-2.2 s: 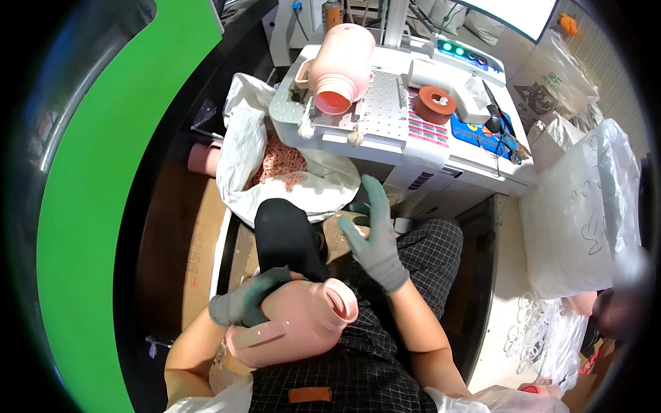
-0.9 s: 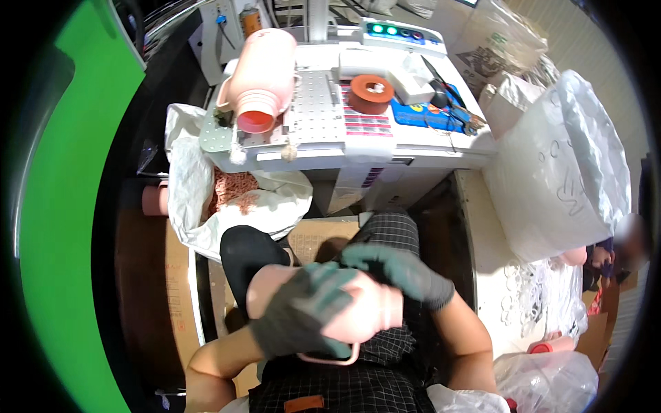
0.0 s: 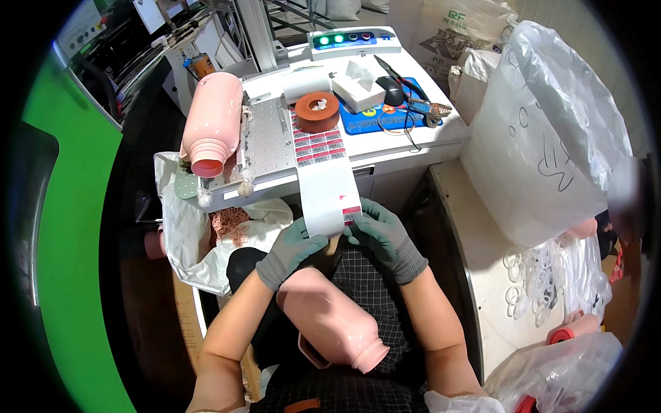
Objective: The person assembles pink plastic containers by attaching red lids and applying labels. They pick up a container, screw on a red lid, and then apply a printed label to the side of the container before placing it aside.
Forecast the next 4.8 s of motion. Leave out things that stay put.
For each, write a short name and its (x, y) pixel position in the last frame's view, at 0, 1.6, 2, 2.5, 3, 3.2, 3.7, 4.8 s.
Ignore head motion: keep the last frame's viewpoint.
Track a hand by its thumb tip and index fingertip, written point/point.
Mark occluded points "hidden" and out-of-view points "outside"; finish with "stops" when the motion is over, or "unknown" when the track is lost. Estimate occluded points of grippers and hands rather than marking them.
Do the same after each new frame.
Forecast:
pink plastic jug with handle: (330, 318) (332, 311) (333, 303) (324, 308) (364, 264) (406, 213) (222, 132) (215, 121)
pink plastic jug with handle: (213, 122) (213, 122) (213, 122) (213, 122) (213, 122) (215, 116) (240, 361) (271, 341)
small red printed label: hidden (271, 273) (279, 303) (284, 306) (367, 206) (404, 158) hidden hidden
left hand: (326, 238)/(327, 216) (265, 283)/(268, 284) (275, 306)/(278, 311) (276, 313)/(272, 314) (241, 252)/(218, 223) (215, 186)/(217, 169) (258, 358)/(247, 356) (221, 331)/(221, 280)
right hand: (354, 220)/(345, 201) (366, 355)/(376, 304) (374, 341)/(383, 299) (370, 345)/(380, 302) (409, 311)/(402, 278) (455, 272)/(438, 246) (240, 192)/(253, 125) (452, 293)/(457, 289)

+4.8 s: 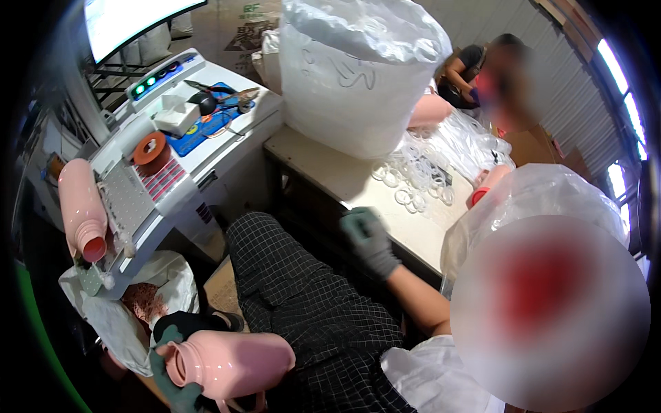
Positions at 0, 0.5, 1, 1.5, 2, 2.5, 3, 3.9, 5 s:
pink plastic jug with handle: (232, 363) (259, 307) (244, 316) (251, 311) (253, 306) (253, 314) (251, 314) (270, 252) (251, 277)
translucent white sealing ring: hidden hidden (240, 290) (259, 312) hidden hidden hidden hidden hidden
left hand: (193, 385)/(160, 341) (282, 321)/(233, 289) (269, 322)/(248, 316) (276, 332)/(258, 327) (243, 307)/(234, 298) (247, 322)/(241, 317) (247, 312)/(237, 296) (231, 297)/(226, 288) (240, 306)/(213, 280)
right hand: (340, 226)/(342, 220) (397, 199)/(397, 193) (272, 327)/(255, 306) (286, 340)/(272, 320) (271, 334)/(265, 317) (273, 347)/(265, 334) (269, 340)/(273, 324) (336, 215)/(319, 224) (305, 296)/(311, 286)

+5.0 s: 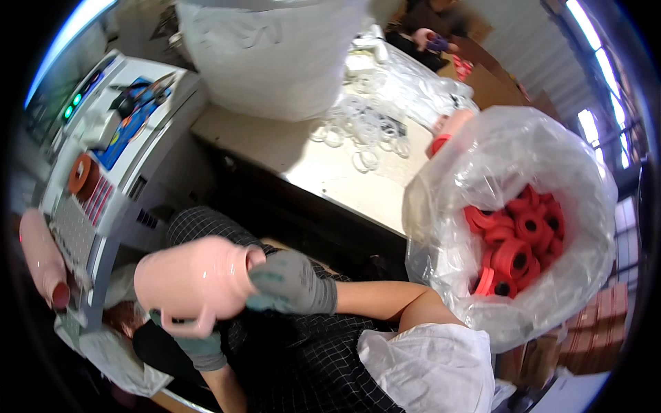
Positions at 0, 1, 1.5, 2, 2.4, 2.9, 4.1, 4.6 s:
pink plastic jug with handle: (198, 279) (216, 310) (250, 309) (281, 297) (292, 290) (284, 274) hidden hidden
red round lid: hidden hidden (428, 174) (261, 274) (275, 271) (268, 233) hidden hidden
left hand: (196, 311)/(167, 288) (217, 316)/(200, 280) (223, 342)/(203, 284) (246, 340)/(218, 285) (258, 335)/(223, 294) (272, 329)/(218, 307) (137, 374)/(137, 380) (148, 383)/(153, 385)
right hand: (251, 294)/(256, 281) (476, 278)/(491, 274) (425, 174)/(422, 158) (269, 337)/(233, 301) (268, 323)/(242, 294) (264, 248)/(254, 232) (195, 251)/(190, 245) (194, 279)/(184, 275)

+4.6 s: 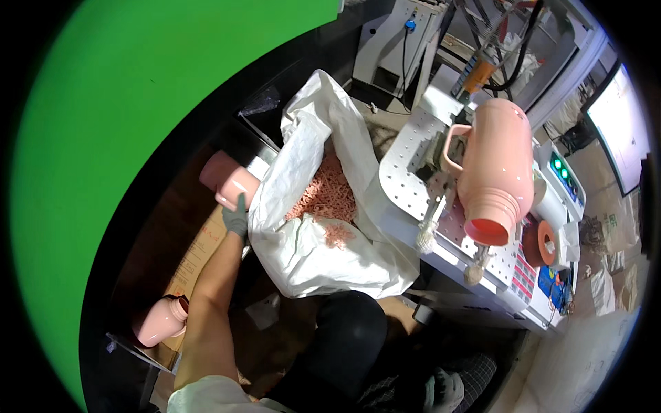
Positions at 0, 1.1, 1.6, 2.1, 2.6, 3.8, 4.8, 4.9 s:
pink plastic jug with handle: (231, 183) outside outside outside outside hidden hidden hidden
translucent white sealing ring: hidden hidden hidden hidden hidden hidden (504, 403) (485, 393)
left hand: (237, 199)/(232, 202) outside/(417, 361) outside outside/(365, 404) outside/(334, 406) outside outside/(460, 408) outside
right hand: (431, 376)/(437, 368) outside/(434, 386) outside outside outside outside/(402, 388) (490, 405)/(495, 403) (474, 406)/(480, 402)

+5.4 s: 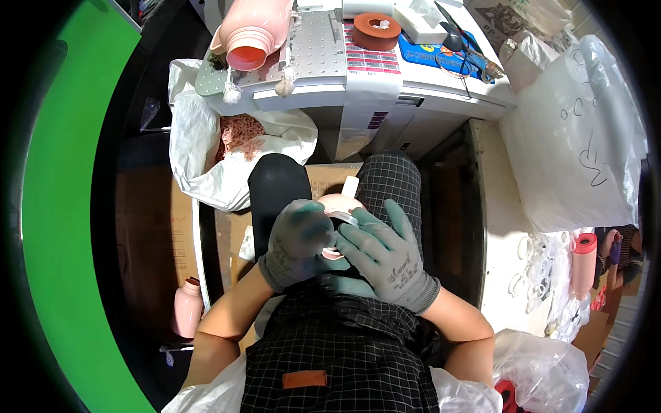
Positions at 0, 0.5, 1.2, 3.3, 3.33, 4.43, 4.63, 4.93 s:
pink plastic jug with handle: (255, 29) (255, 29) (255, 29) (255, 29) (255, 29) (255, 29) (245, 22) (223, 233)
pink plastic jug with handle: (339, 222) (341, 216) (348, 216) (351, 243) (349, 242) (416, 170) (424, 122) (320, 35)
small red printed label: hidden hidden hidden (345, 241) (326, 229) (428, 107) (424, 56) (264, 2)
left hand: (336, 252)/(333, 235) (338, 250)/(339, 220) (332, 222)/(333, 211) (347, 268)/(348, 255) (324, 249)/(325, 239) (257, 106)/(252, 83) (257, 92)/(257, 81) (273, 266)/(260, 263)
right hand: (340, 276)/(342, 239) (340, 261)/(342, 247) (338, 258)/(336, 242) (379, 297)/(397, 255) (375, 302)/(400, 254) (468, 250)/(459, 204) (462, 204)/(485, 157) (337, 106)/(375, 37)

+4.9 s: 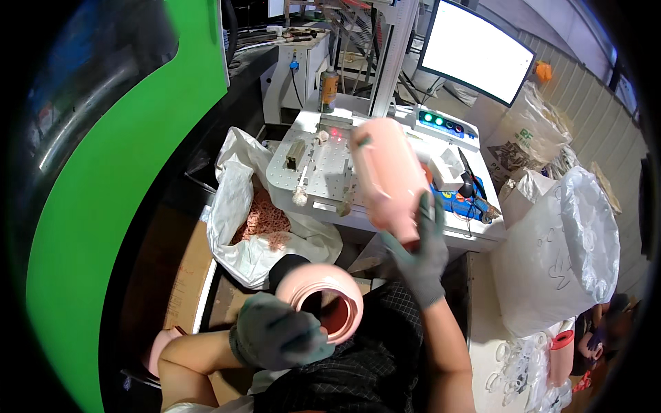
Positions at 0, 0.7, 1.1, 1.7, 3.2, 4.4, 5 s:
pink plastic jug with handle: (320, 301) (306, 308) (324, 320) (382, 332) (392, 337) (359, 333) (361, 329)
pink plastic jug with handle: (390, 181) (340, 136) (341, 130) (338, 153) stops
left hand: (322, 337)/(321, 331) (312, 342)/(304, 322) (335, 355)/(340, 318) (331, 343)/(351, 298) (378, 358)/(382, 337) (378, 306)/(377, 296) (342, 282)/(349, 273)
right hand: (388, 236)/(427, 195) (322, 179)/(317, 141) (315, 179)/(314, 139) (425, 327)/(440, 315) (383, 351)/(392, 333) (376, 333)/(383, 317) (370, 273)/(384, 285)

